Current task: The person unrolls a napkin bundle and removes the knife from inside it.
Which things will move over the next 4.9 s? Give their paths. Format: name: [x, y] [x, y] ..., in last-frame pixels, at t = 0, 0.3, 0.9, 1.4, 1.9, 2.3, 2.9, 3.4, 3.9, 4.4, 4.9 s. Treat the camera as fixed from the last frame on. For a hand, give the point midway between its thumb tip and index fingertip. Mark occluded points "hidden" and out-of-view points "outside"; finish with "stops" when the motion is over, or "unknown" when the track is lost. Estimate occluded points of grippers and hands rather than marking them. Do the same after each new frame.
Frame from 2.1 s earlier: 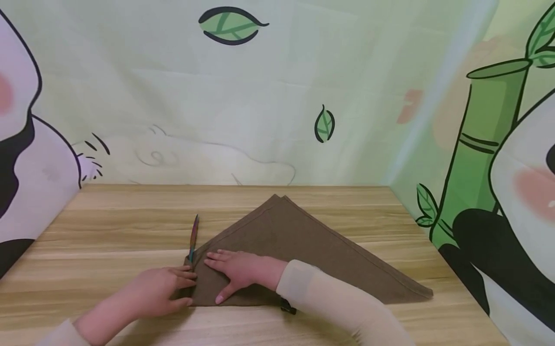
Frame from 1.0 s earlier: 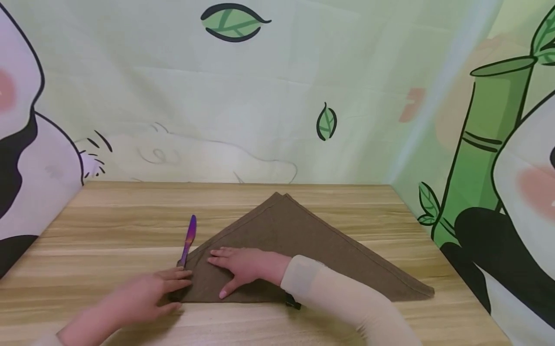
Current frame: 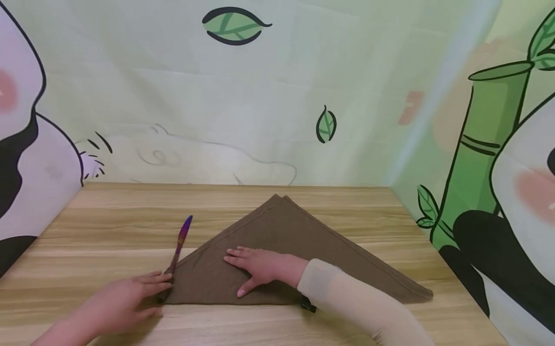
iridescent purple table knife: [177, 254] [175, 254] [175, 253] [167, 251] [162, 255] stops
left hand: [174, 290] [171, 289] [172, 292] [161, 289] [158, 290] [151, 289] [142, 265] [148, 247] [159, 251] [165, 257] [166, 257]

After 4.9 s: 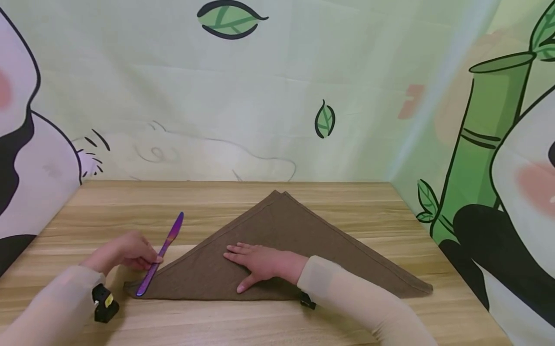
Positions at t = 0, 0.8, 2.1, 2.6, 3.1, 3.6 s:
iridescent purple table knife: [161, 253] [162, 251] [159, 229] [164, 199] [169, 189] [176, 191]
left hand: [165, 254] [165, 254] [164, 233] [171, 206] [175, 195] [183, 197]

